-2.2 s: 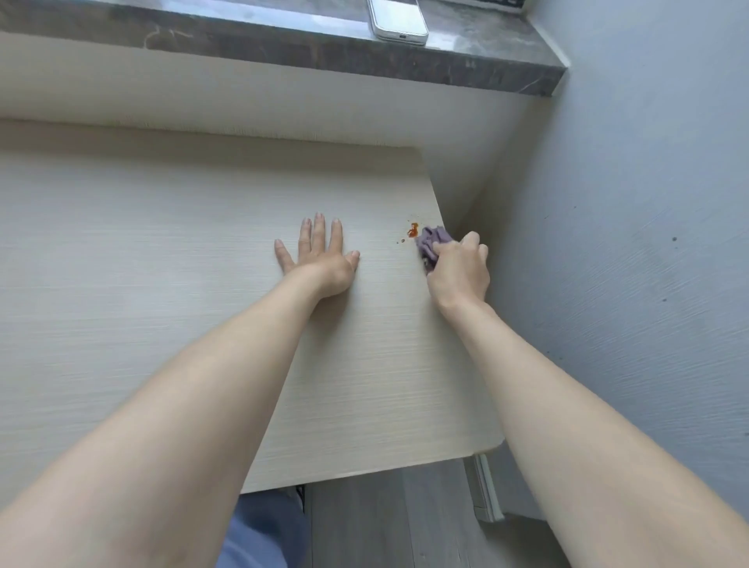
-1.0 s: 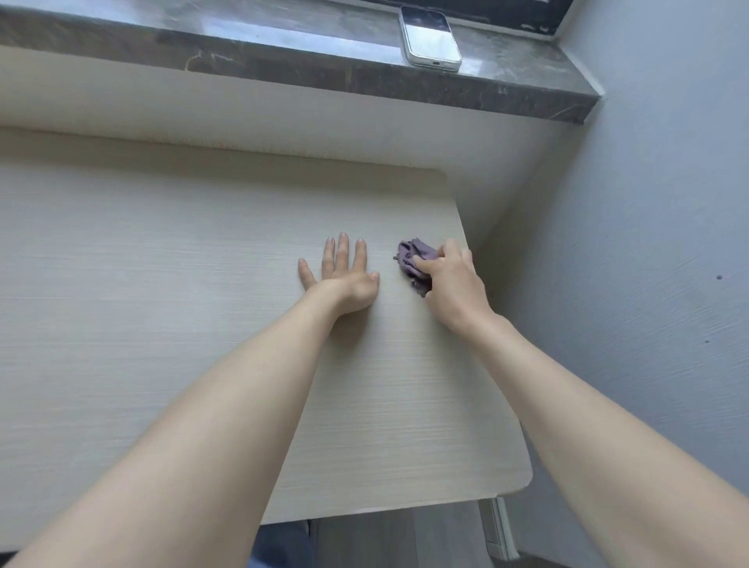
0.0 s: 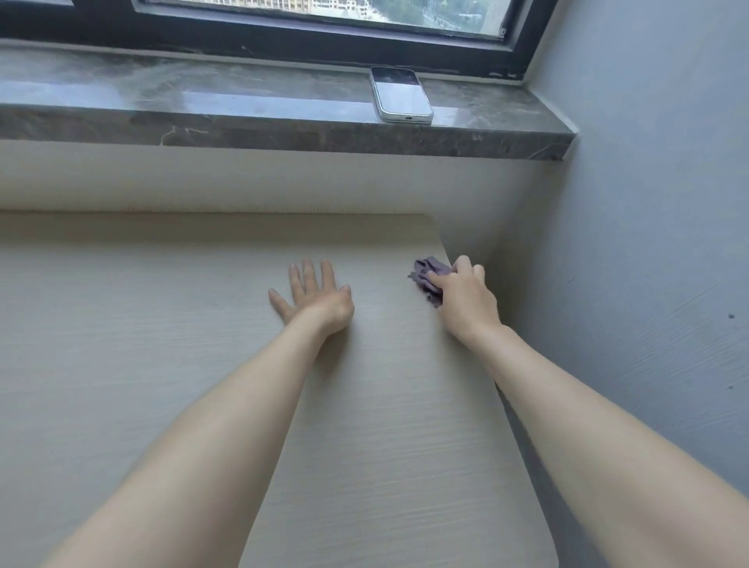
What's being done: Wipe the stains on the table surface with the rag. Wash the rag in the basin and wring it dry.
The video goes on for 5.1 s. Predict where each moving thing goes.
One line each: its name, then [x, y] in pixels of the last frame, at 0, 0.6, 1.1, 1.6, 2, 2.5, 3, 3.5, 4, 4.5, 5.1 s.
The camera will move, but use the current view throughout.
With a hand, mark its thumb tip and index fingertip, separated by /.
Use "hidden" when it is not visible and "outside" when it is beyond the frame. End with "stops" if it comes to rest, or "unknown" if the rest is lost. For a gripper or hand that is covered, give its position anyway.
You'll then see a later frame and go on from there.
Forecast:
purple rag: [431, 276] [388, 274] [395, 245] [378, 228] [397, 224] [416, 233] [416, 285] [421, 347] [363, 412] outside outside
left hand: [340, 282]/[322, 260] [339, 281]/[321, 258] [344, 251]/[321, 240] [346, 244]/[326, 227] [348, 244]/[328, 231] [348, 245]/[327, 236] [347, 244]/[325, 231] [357, 300]/[337, 269] [333, 380]/[304, 340] outside unknown
right hand: [445, 291]/[434, 277] [408, 286]/[390, 269] [409, 259]/[404, 253] [386, 234]/[384, 227] [414, 234]/[399, 218] [428, 242]/[422, 231] [430, 300]/[413, 285] [438, 367]/[414, 346] [404, 431]/[357, 410] outside unknown

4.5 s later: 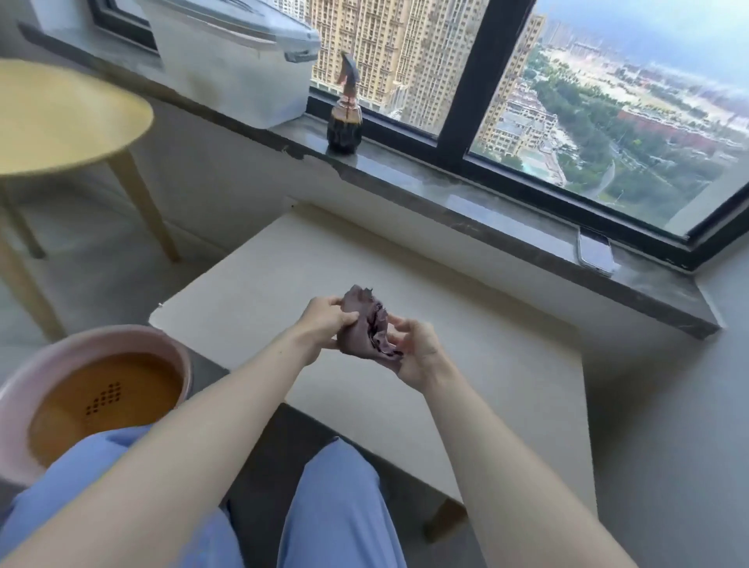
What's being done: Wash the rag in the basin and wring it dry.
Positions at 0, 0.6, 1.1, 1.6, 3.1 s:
purple rag: [366, 327] [82, 334] [80, 378] [115, 412] [128, 403]
left hand: [357, 315]/[358, 303] [49, 327]/[56, 315] [51, 383]/[33, 377] [90, 417]/[73, 403] [108, 389]/[103, 404]
right hand: [391, 332]/[376, 319] [96, 331]/[85, 331] [106, 360]/[86, 362] [131, 407]/[149, 389] [127, 391]/[123, 400]

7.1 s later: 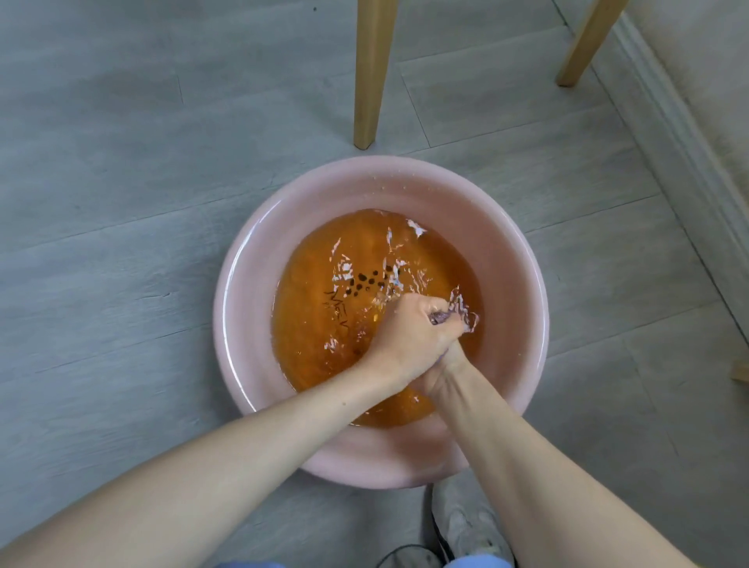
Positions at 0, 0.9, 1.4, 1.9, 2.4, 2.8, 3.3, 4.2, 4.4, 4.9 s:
purple rag: [442, 317] [401, 328] [407, 340] [439, 327] [391, 319] [405, 320] [421, 315] [411, 310] [399, 317] [409, 322]
left hand: [459, 316]/[432, 337] [384, 319]/[389, 289] [417, 309]/[420, 322] [448, 312]/[429, 330] [373, 258]/[368, 275] [357, 335]/[375, 293] [455, 285]/[443, 307] [403, 261]/[408, 294] [386, 265]/[389, 292] [438, 270]/[432, 296]

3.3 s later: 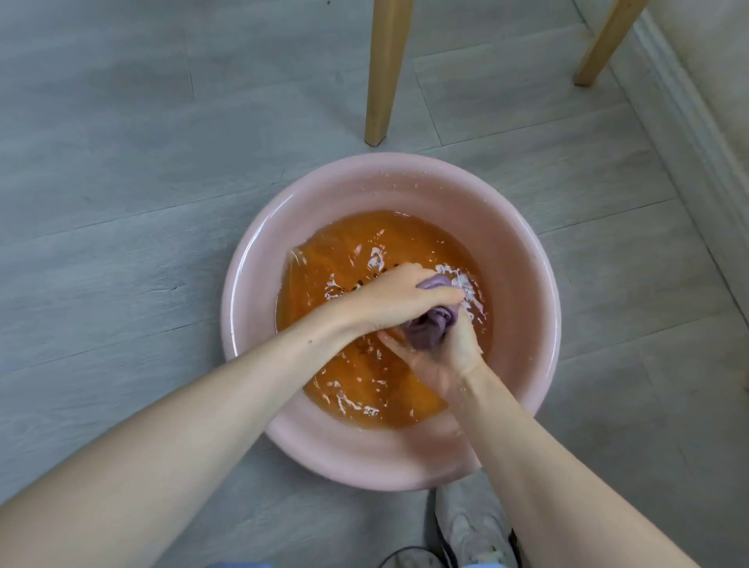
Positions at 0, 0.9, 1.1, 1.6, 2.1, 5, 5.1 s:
purple rag: [431, 316] [421, 310] [408, 317] [418, 323] [411, 352] [393, 300] [404, 277]
left hand: [467, 287]/[453, 309] [414, 260]/[418, 294] [396, 264]/[399, 292] [450, 270]/[442, 297] [440, 250]/[423, 292] unknown
right hand: [431, 289]/[404, 290] [414, 305]/[396, 312] [413, 309]/[393, 323] [402, 307]/[395, 333] [393, 321]/[405, 346] [410, 245]/[413, 286] [439, 224]/[431, 256]

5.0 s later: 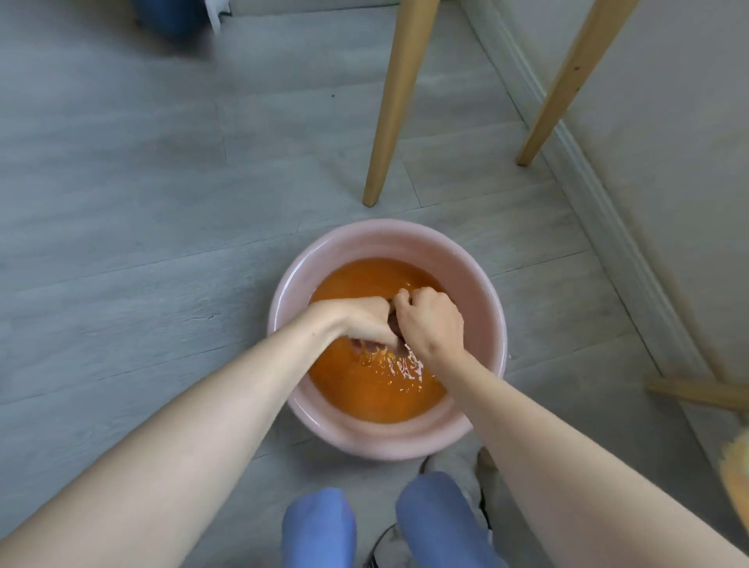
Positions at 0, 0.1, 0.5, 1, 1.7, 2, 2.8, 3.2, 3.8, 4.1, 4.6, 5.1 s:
purple rag: [396, 322] [404, 307] [436, 291] hidden hidden hidden hidden hidden hidden hidden hidden hidden
right hand: [407, 286]/[409, 313] [426, 274]/[420, 294] [455, 280]/[440, 280] unknown

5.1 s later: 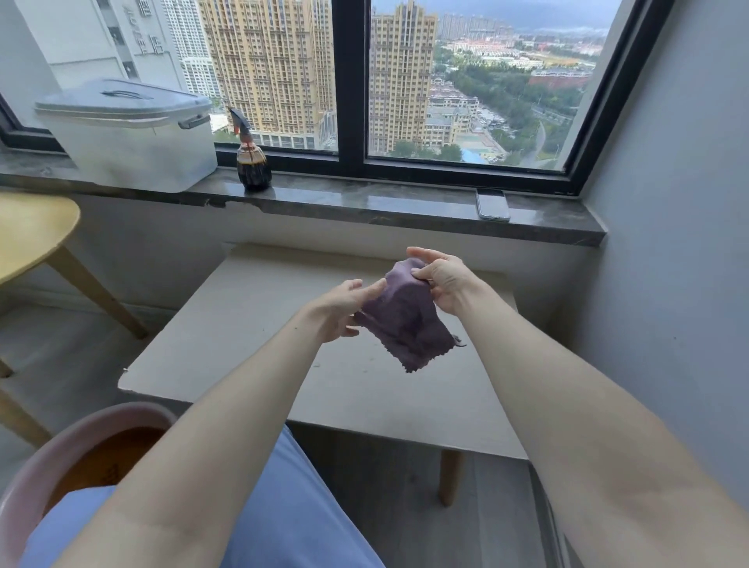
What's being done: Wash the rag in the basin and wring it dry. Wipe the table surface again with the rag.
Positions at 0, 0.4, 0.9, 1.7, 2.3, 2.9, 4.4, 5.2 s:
purple rag: [407, 316] [418, 309] [409, 329] [441, 371] [417, 387] [417, 387] [435, 387] [422, 384]
left hand: [391, 281]/[372, 289] [413, 275]/[400, 273] [395, 311]/[399, 299] [429, 322]/[425, 327] [426, 391]/[425, 365] [408, 365]/[413, 353] [434, 361]/[428, 337] [355, 337]/[364, 342]
right hand: [415, 277]/[406, 254] [433, 276]/[427, 254] [437, 301]/[434, 291] [458, 325]/[456, 320] [437, 391]/[451, 392] [435, 382]/[442, 387] [453, 371]/[452, 358] [493, 363]/[484, 350]

